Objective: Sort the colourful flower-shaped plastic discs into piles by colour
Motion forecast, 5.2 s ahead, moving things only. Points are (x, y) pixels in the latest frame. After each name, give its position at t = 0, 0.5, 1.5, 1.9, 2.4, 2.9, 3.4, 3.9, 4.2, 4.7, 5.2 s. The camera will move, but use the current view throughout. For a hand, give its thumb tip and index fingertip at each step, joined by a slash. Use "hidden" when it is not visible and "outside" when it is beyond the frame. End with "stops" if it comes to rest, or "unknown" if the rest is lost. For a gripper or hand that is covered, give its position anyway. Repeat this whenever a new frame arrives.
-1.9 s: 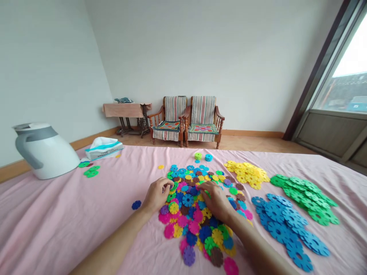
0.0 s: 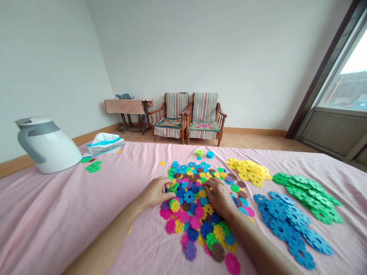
green flower disc: (174, 187) (174, 187) (174, 187) (178, 188) (193, 184) hidden hidden hidden hidden hidden hidden
left hand: (175, 195)/(176, 187) (162, 189)/(162, 189) (179, 190)/(180, 186) (181, 192)/(185, 186) (188, 189)/(191, 180) (185, 185)/(188, 184) (172, 181)/(177, 177) (174, 182)/(175, 174) (173, 178)/(175, 178) (177, 172)/(180, 169) (170, 163)/(170, 165)
right hand: (206, 186)/(202, 188) (206, 187)/(203, 189) (208, 184)/(205, 187) (207, 184)/(203, 186) (199, 186)/(201, 193) (276, 166)/(277, 173) (231, 171)/(228, 169) (220, 177)/(216, 176) (219, 177)/(214, 178) stops

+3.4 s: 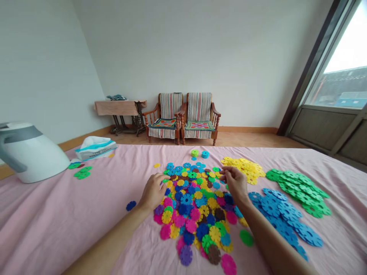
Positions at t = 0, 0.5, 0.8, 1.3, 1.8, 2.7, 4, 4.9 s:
small bunch of green flower discs: hidden hidden hidden hidden hidden (213, 174) hidden (221, 171)
left hand: (166, 183)/(172, 179) (169, 184)/(170, 176) (167, 180)/(170, 181) (172, 174)/(175, 171) (164, 165)/(165, 167) (194, 175)/(194, 177) (170, 190)/(177, 181) (198, 238)/(201, 205)
right hand: (226, 171)/(223, 169) (215, 177)/(211, 176) (214, 177)/(209, 178) (214, 178)/(209, 179) (213, 179)/(209, 180) (216, 173)/(216, 176) unknown

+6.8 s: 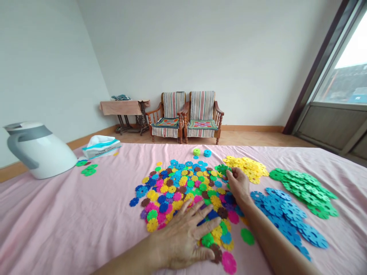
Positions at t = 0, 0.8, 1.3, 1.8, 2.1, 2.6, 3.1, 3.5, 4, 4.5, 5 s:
small bunch of green flower discs: (222, 170) (223, 170) (226, 169) (226, 170) (225, 169) (224, 170) (223, 169) (220, 172) (208, 179) (206, 183) (204, 204)
left hand: (217, 263)/(222, 221) (191, 200)/(195, 183) (208, 210)/(207, 191) (211, 210)/(214, 190) (208, 195)/(204, 179) (180, 174)/(183, 173) unknown
right hand: (226, 170)/(226, 172) (227, 170)/(227, 172) (230, 170)/(230, 172) (229, 170)/(229, 173) (229, 170)/(229, 172) (228, 171)/(228, 173) (228, 170)/(228, 173) (223, 173)/(223, 173) (212, 178)/(210, 176) (209, 183)/(208, 181) (208, 203)/(205, 201)

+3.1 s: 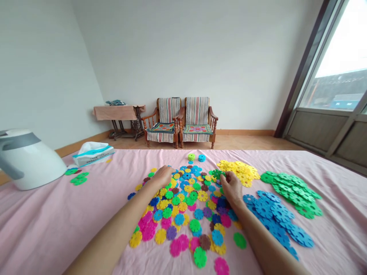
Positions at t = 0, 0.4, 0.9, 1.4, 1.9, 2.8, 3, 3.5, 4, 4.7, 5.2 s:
small bunch of green flower discs: (217, 174) (213, 177) (202, 184) (200, 188) (198, 210) (215, 202) (217, 198) (221, 194) (219, 195) (221, 205) (221, 206)
right hand: (221, 175)/(221, 177) (216, 178)/(216, 178) (206, 184)/(204, 181) (203, 188)/(202, 187) (201, 208)/(198, 207) (216, 197)/(214, 197) (219, 193)/(218, 193) (223, 187)/(221, 188) (222, 191)/(220, 191) (224, 197)/(226, 205) (222, 200)/(222, 204)

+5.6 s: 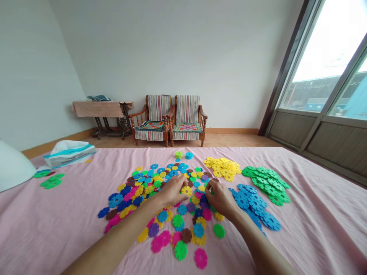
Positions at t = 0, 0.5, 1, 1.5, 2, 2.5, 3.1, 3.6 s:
small bunch of green flower discs: (204, 199) (204, 195) (203, 192) (199, 194) (210, 186) (220, 177) (242, 186) (278, 180)
left hand: (187, 196)/(187, 189) (200, 162)/(200, 160) (201, 202)/(199, 197) (196, 197)/(193, 198) (168, 179)/(168, 179) (171, 180)/(170, 180) (170, 179)/(168, 178) (189, 184)/(184, 183)
right hand: (208, 189)/(207, 192) (207, 191)/(206, 193) (202, 183)/(201, 187) (200, 184)/(196, 188) (210, 176)/(210, 178) (221, 173)/(217, 170) (244, 183)/(239, 179) (277, 176)/(273, 173)

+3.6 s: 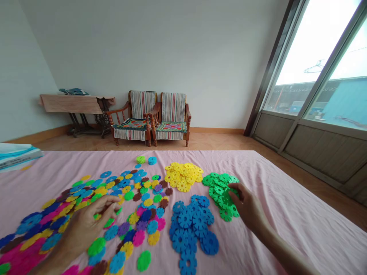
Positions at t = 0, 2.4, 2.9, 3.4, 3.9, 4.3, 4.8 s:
light blue flower disc: hidden (102, 170) (139, 225) hidden hidden hidden hidden
light blue flower disc: hidden hidden hidden hidden (108, 201) (108, 203) (172, 213)
left hand: (120, 206)/(120, 203) (108, 174)/(107, 172) (134, 230)/(138, 225) (96, 206)/(104, 203) (94, 211)/(105, 205) (95, 211)/(105, 205) (98, 210)/(106, 206)

